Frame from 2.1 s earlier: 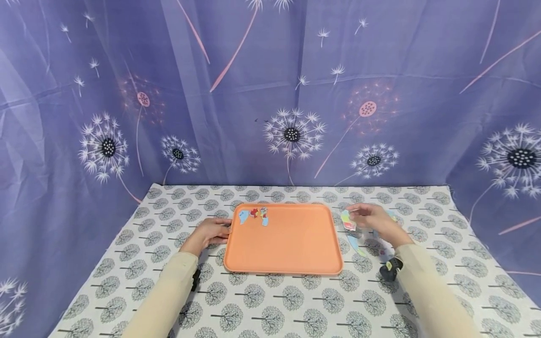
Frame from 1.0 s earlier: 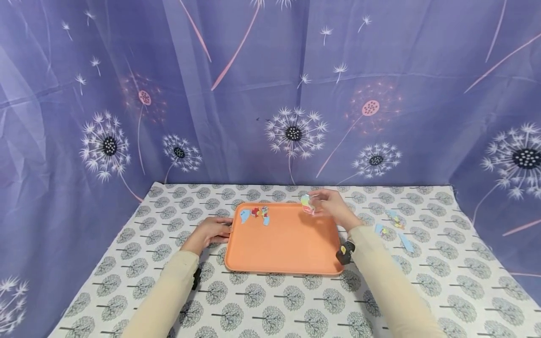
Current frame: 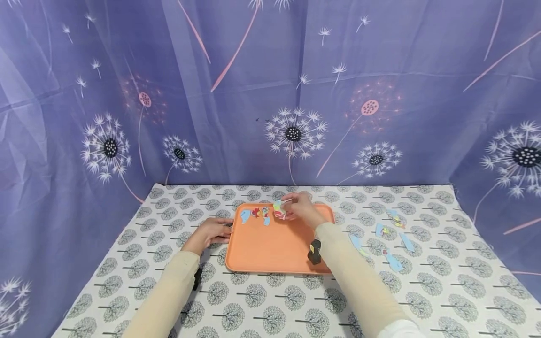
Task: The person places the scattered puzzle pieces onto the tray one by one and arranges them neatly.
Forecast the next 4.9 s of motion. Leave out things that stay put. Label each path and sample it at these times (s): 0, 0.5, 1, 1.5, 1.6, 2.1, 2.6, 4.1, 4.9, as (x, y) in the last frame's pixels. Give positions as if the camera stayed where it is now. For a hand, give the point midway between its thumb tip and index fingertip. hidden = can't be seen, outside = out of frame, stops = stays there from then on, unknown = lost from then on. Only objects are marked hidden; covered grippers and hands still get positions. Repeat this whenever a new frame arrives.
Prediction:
right hand: (284, 204) (281, 210) (281, 212) (282, 210) (282, 209) (288, 202) (305, 199) (359, 235) (359, 244)

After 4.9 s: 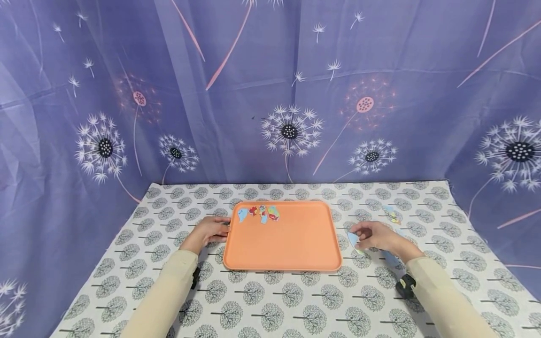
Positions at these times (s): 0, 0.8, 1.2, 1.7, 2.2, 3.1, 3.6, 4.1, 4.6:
curved blue and green puzzle piece: (355, 241) (350, 234) (339, 225) (321, 214) (303, 205) (285, 212) stops
right hand: (356, 241) (349, 229) (341, 219) (324, 208) (308, 200) (289, 206) stops

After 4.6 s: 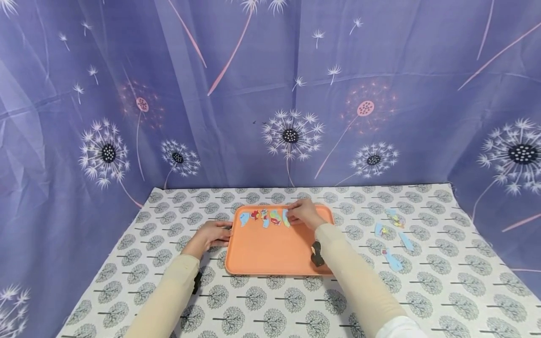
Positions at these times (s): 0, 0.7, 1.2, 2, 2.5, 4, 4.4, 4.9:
small blue puzzle piece with yellow tip: (381, 231) (381, 231) (381, 231) (381, 231) (379, 228) (367, 220) (353, 215) (337, 210)
right hand: (290, 211) (310, 202) (343, 205) (383, 218) (382, 226) (372, 216) (360, 210) (344, 206)

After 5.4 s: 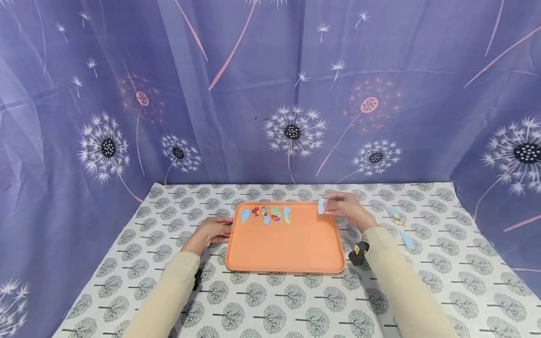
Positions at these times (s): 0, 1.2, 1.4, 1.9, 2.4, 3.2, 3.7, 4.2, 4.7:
small blue puzzle piece with yellow tip: (322, 206) (296, 212) stops
right hand: (328, 202) (301, 209) (301, 209) (303, 208) (310, 201) (356, 201) (399, 206) (400, 214) (398, 216)

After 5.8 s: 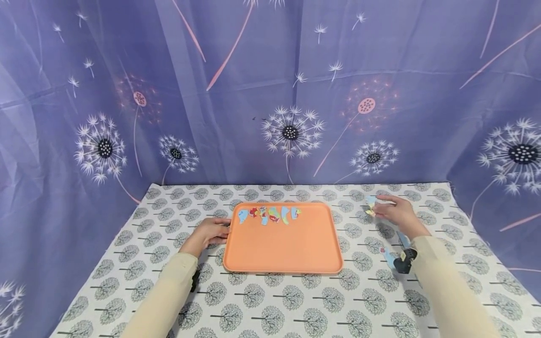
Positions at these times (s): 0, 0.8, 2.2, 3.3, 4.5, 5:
yellow and blue patterned puzzle piece: (371, 206) (342, 202) (309, 213) stops
right hand: (378, 202) (347, 199) (314, 210) (322, 203) (389, 214) (404, 230)

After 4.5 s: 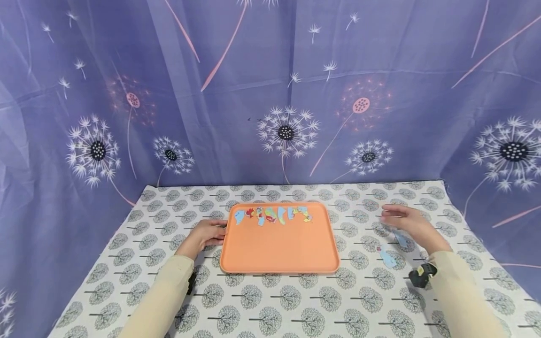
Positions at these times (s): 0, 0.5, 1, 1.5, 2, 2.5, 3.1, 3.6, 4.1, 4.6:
plain light blue puzzle piece: (401, 239) (401, 239) (400, 237) (399, 236) (398, 233) (384, 223) (348, 213) (306, 212) (268, 217) (240, 229)
right hand: (384, 212) (400, 228) (401, 237) (401, 238) (401, 229) (386, 220) (352, 211) (311, 210) (274, 215) (244, 225)

